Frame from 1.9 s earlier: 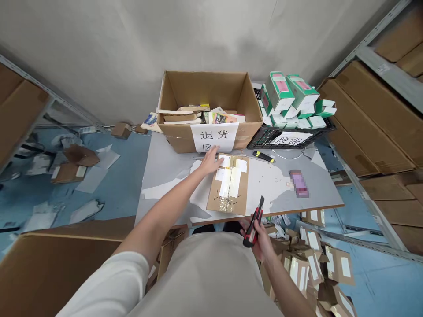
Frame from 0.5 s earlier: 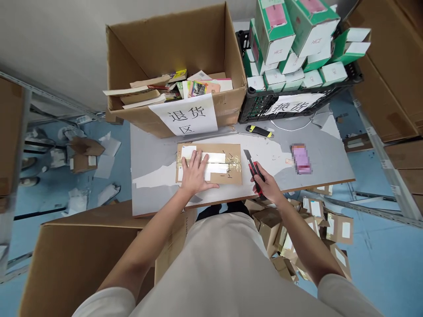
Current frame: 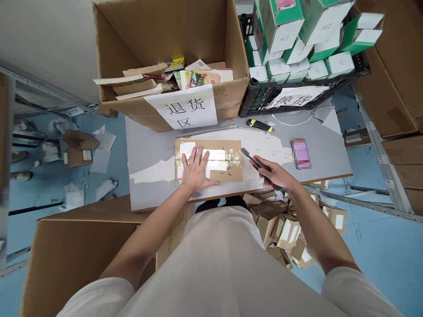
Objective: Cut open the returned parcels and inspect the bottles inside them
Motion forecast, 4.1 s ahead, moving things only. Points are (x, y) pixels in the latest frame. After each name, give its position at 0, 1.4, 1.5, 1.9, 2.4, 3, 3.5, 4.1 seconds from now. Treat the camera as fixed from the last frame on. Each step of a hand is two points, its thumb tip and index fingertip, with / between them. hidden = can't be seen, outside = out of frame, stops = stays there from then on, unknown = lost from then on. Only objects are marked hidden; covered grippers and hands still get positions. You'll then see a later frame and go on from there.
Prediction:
small brown cardboard parcel: (209, 160) (209, 164) (210, 166) (209, 176) (212, 176) (211, 165) (208, 162) (210, 162)
red and black utility knife: (262, 168) (245, 181) (248, 178) (245, 162) (246, 188) (247, 152) (200, 166) (200, 162)
left hand: (219, 182)/(209, 152) (189, 182)/(180, 167) (183, 180)/(180, 169) (181, 172)/(185, 170) (187, 202)/(187, 189) (183, 166)/(183, 166) (200, 185)/(201, 175) (200, 184)/(201, 174)
right hand: (255, 172)/(252, 158) (235, 188)/(244, 179) (236, 184)/(245, 176) (234, 168)/(243, 163) (237, 198)/(243, 189) (236, 155)/(246, 156) (211, 169)/(196, 160) (208, 164)/(191, 162)

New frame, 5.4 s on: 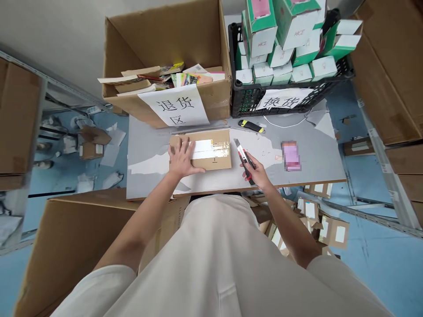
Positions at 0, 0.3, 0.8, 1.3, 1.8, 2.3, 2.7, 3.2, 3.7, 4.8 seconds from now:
red and black utility knife: (245, 162) (244, 164) (245, 169) (245, 183) (224, 172) (215, 152) (215, 187) (227, 146) (235, 166) (235, 174)
left hand: (206, 169)/(194, 142) (206, 172)/(194, 144) (205, 173)/(194, 144) (205, 170)/(194, 143) (171, 140)/(175, 136) (178, 173)/(178, 169) (185, 127)/(187, 120) (176, 168)/(166, 159) (202, 175)/(195, 148) (204, 176)/(196, 149)
right hand: (244, 164)/(245, 152) (245, 166)/(244, 154) (248, 173)/(246, 159) (248, 187)/(248, 173) (232, 166)/(234, 165) (225, 152)/(226, 149) (223, 185)/(221, 182) (234, 149)/(236, 145) (238, 170)/(243, 159) (238, 179)/(238, 164)

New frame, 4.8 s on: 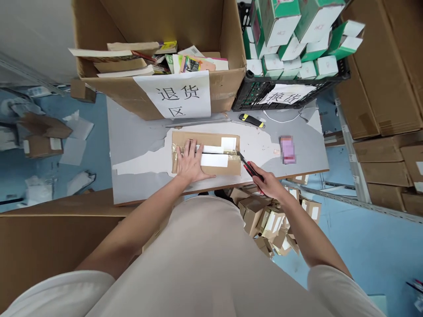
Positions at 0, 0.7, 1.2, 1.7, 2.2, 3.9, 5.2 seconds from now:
red and black utility knife: (252, 171) (253, 161) (249, 169) stops
left hand: (213, 174)/(203, 144) (207, 176)/(201, 155) (199, 177)/(196, 163) (197, 180)/(196, 163) (181, 181)/(181, 142) unknown
right hand: (251, 175)/(248, 160) (254, 169)/(257, 159) (227, 154)/(232, 133) (223, 120)/(225, 110) (220, 170)/(216, 153) (224, 163)/(230, 155) (221, 151)/(217, 141)

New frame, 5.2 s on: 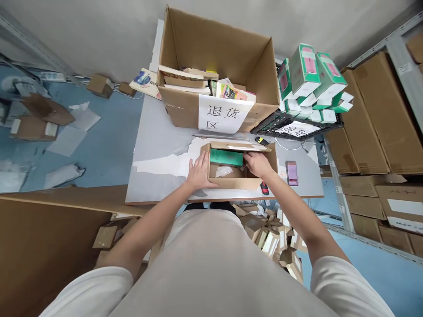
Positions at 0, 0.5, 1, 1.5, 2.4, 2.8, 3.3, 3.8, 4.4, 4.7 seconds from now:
small brown cardboard parcel: (237, 166) (236, 164) (236, 160) (217, 151) (222, 151) stops
green and white product box: (227, 158) (227, 157) (222, 156) (242, 149) (239, 185) stops
pink bottle: hidden hidden hidden hidden hidden hidden (244, 187) (244, 185) (258, 189) (275, 184)
left hand: (217, 184)/(208, 152) (218, 183)/(207, 152) (218, 181)/(207, 149) (205, 167)/(191, 136) (245, 197)/(234, 175) (243, 188)/(240, 171) (244, 199)/(242, 175) (241, 196)/(239, 177) (245, 197)/(240, 176) (248, 202)/(237, 173)
right hand: (248, 164)/(243, 155) (240, 165)/(239, 153) (223, 164)/(217, 146) (253, 168)/(256, 133) (249, 186)/(246, 170) (254, 183)/(248, 180) (258, 192)/(253, 184) (247, 187)/(239, 182) (266, 193)/(255, 180) (290, 181)/(285, 166)

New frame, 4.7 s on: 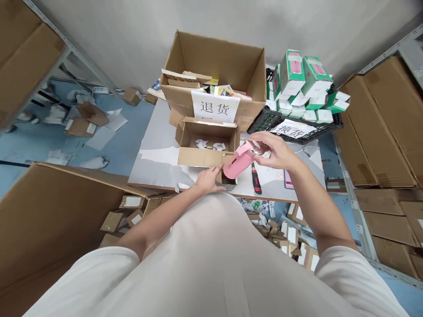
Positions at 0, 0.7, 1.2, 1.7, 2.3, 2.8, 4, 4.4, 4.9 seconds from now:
pink bottle: (240, 161) (250, 135) (255, 134) (259, 135) (265, 140) (263, 142) (249, 183) (237, 185) (231, 183)
left hand: (228, 190)/(222, 163) (230, 159)/(238, 154) (244, 159)/(234, 143) (249, 163)/(237, 148) (247, 164)/(244, 158) (235, 158)/(242, 157) (231, 193)/(229, 177) stops
right hand: (252, 157)/(246, 143) (280, 110)/(264, 103) (285, 107)/(272, 102) (281, 113)/(275, 107) (289, 119)/(282, 112) (294, 131)/(283, 112) (253, 194)/(260, 176) (239, 197)/(243, 177) (224, 196)/(228, 178)

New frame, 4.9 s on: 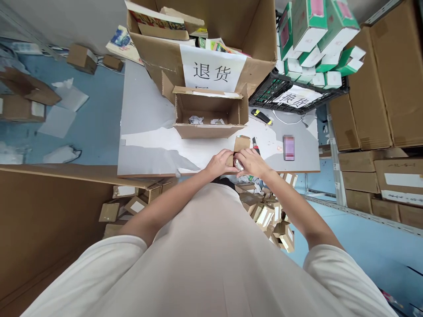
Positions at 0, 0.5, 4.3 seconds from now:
green and white product box: (237, 161) (239, 157) (388, 17)
left hand: (240, 172)/(235, 156) (240, 168)/(229, 149) (192, 135)/(185, 124)
right hand: (235, 178)/(235, 158) (245, 167)/(248, 156) (233, 139)/(234, 131)

